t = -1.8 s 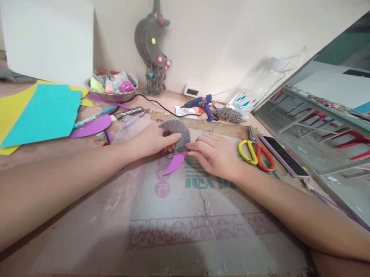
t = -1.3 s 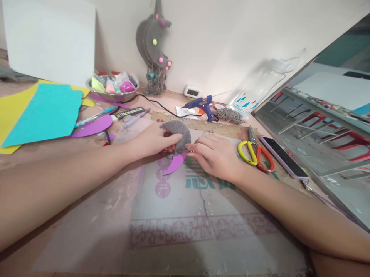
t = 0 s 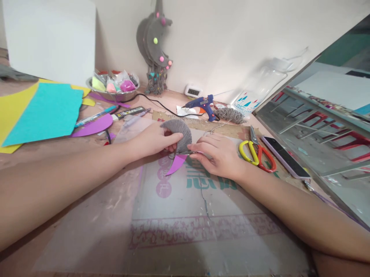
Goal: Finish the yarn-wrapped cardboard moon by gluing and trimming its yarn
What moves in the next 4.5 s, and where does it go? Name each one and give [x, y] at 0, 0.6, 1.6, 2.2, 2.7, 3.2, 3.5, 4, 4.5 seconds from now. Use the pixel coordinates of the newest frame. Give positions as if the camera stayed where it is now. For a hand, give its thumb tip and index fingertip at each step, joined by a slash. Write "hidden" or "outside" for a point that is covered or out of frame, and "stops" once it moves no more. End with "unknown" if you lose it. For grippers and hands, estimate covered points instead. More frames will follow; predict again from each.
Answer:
purple crescent moon wrapped in grey yarn: [184, 135] [184, 135] [184, 135] [184, 135] [177, 117] [171, 112] [167, 113] [164, 110] [171, 114]
thin metal craft tool: [188, 153] [187, 153] [190, 151] [211, 120] hidden hidden hidden hidden hidden
left hand: [182, 136]/[175, 149] [182, 136]/[175, 149] [182, 135]/[175, 149] [185, 134]/[178, 147] [175, 112]/[172, 134] [173, 113]/[170, 128] [171, 112]/[171, 127] [168, 106]/[171, 117] [177, 114]/[176, 124]
right hand: [192, 157]/[189, 149] [192, 156]/[188, 150] [192, 154]/[189, 149] [212, 126]/[208, 114] [194, 111]/[186, 113] [183, 123]/[184, 132] [191, 129]/[184, 127] [201, 165]/[204, 166] [213, 115]/[215, 112]

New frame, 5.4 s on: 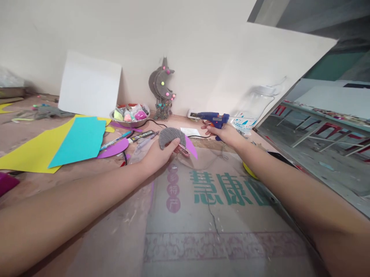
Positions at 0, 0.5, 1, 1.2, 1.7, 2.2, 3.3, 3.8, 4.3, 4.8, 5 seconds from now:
purple crescent moon wrapped in grey yarn: [177, 137] [178, 139] [181, 142] [181, 143] [182, 143] [182, 143] [183, 144] [184, 144] stops
blue hot glue gun: [213, 119] [230, 150] [221, 159] [220, 159] [219, 161] [219, 162] [220, 159] [221, 157] [222, 155] stops
left hand: [181, 139]/[181, 146] [181, 141]/[180, 148] [182, 144]/[181, 155] [182, 145]/[180, 156] [182, 145]/[180, 156] [183, 145]/[180, 157] [183, 147]/[181, 158] [184, 146]/[182, 158] stops
right hand: [206, 129]/[204, 127] [219, 154]/[214, 157] [214, 165]/[213, 169] [212, 166]/[211, 170] [209, 167]/[210, 167] [208, 168]/[206, 161] [210, 163]/[207, 157] [211, 161]/[210, 158] [213, 159]/[212, 155] stops

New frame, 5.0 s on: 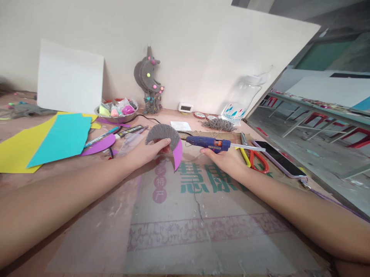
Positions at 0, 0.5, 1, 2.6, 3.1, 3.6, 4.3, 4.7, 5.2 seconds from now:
purple crescent moon wrapped in grey yarn: [171, 136] [170, 136] [171, 136] [175, 137] [189, 146] [180, 140] [170, 133] [173, 138] [174, 138]
blue hot glue gun: [209, 144] [211, 142] [209, 143] [221, 113] [194, 118] stops
left hand: [172, 138]/[170, 148] [171, 138]/[170, 149] [172, 138]/[169, 149] [176, 141]/[174, 149] [187, 148]/[181, 160] unknown
right hand: [201, 147]/[201, 145] [204, 147]/[212, 159] [202, 147]/[204, 150] [213, 118]/[210, 121] [191, 121]/[194, 124] [203, 127]/[204, 127] [190, 158]/[183, 160] [202, 137]/[199, 133] [215, 124]/[215, 122]

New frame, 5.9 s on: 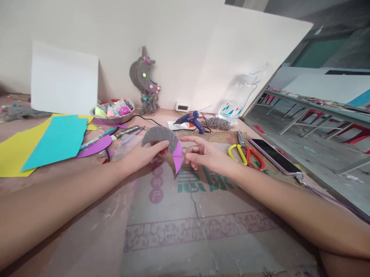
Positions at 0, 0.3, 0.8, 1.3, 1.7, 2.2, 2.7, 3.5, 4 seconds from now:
purple crescent moon wrapped in grey yarn: [170, 139] [171, 141] [172, 144] [174, 147] [176, 148] [177, 151] [176, 148] [181, 143] [179, 143]
left hand: [171, 141]/[168, 153] [171, 144]/[169, 157] [174, 149]/[168, 161] [175, 154]/[169, 164] [177, 156]/[169, 165] [177, 158]/[169, 166] [177, 152]/[170, 163] [178, 152]/[175, 162] [178, 152]/[172, 161]
right hand: [185, 156]/[180, 142] [187, 151]/[188, 152] [188, 150]/[187, 151] [188, 150]/[188, 151] [187, 150]/[188, 151] [188, 149]/[188, 151] [192, 142]/[187, 145] [190, 145]/[187, 150] [188, 147]/[186, 153]

